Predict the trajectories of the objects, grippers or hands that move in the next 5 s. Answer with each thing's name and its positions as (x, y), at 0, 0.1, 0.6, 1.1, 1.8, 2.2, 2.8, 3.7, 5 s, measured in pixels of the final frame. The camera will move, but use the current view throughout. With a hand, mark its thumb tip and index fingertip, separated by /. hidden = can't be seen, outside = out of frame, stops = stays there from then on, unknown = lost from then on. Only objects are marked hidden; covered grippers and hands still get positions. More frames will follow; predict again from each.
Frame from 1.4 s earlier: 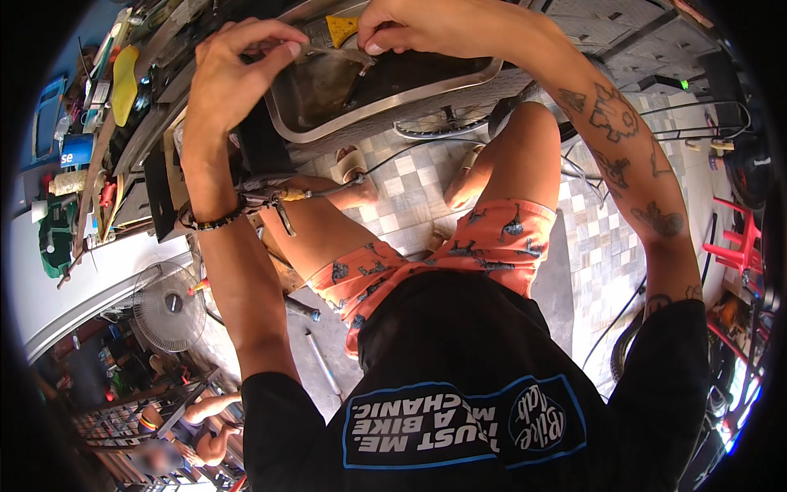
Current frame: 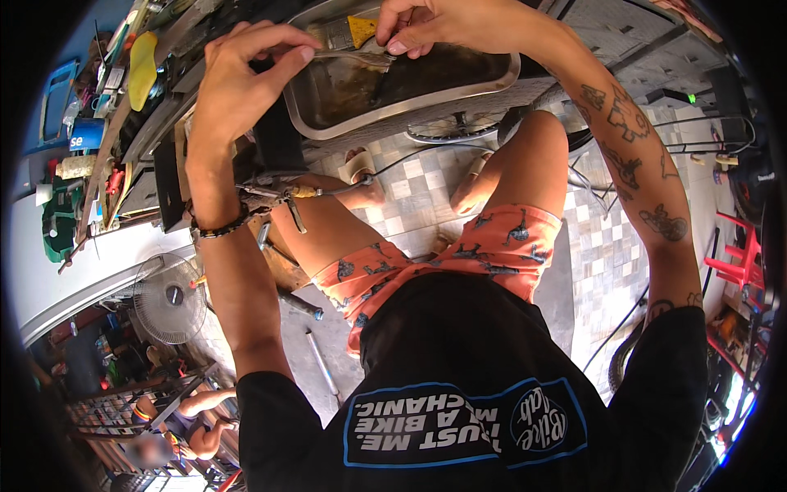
small dirty toothbrush: (353, 55) (355, 51) (359, 50) (371, 52) (358, 47) (369, 51) (355, 50) hidden hidden
left hand: (308, 55)/(311, 49) (311, 51)/(314, 44) (320, 47)/(327, 38) (329, 46)/(333, 38) (315, 45)/(321, 36) (316, 48)/(324, 39) (310, 48)/(318, 39) (327, 51)/(334, 38) (333, 51)/(329, 39)
right hand: (394, 43)/(389, 43) (380, 39)/(382, 44) (382, 33)/(395, 37) (386, 34)/(394, 38) (386, 36)/(396, 40) (384, 37)/(393, 39) (377, 36)/(391, 38) (393, 37)/(421, 44) (410, 9)/(395, 6)

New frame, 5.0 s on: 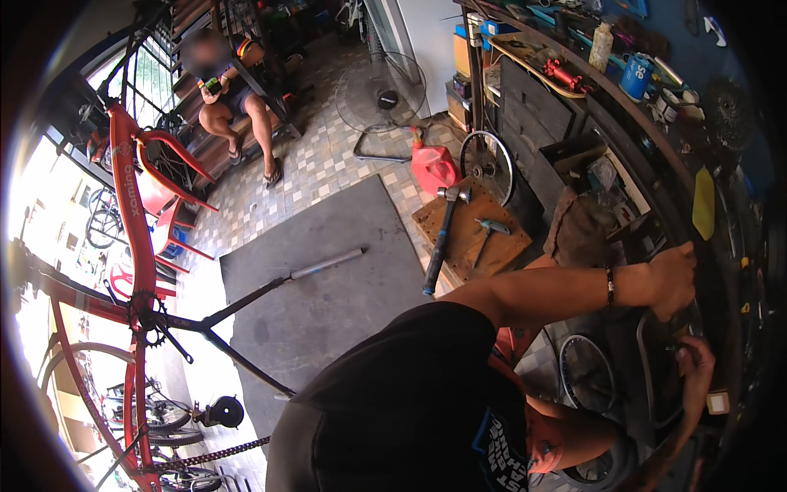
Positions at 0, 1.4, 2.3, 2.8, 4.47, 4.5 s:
left hand: (664, 310)/(669, 303) (668, 291)/(671, 290) stops
right hand: (682, 351)/(683, 339) (670, 331)/(669, 329) (668, 347)/(672, 333) stops

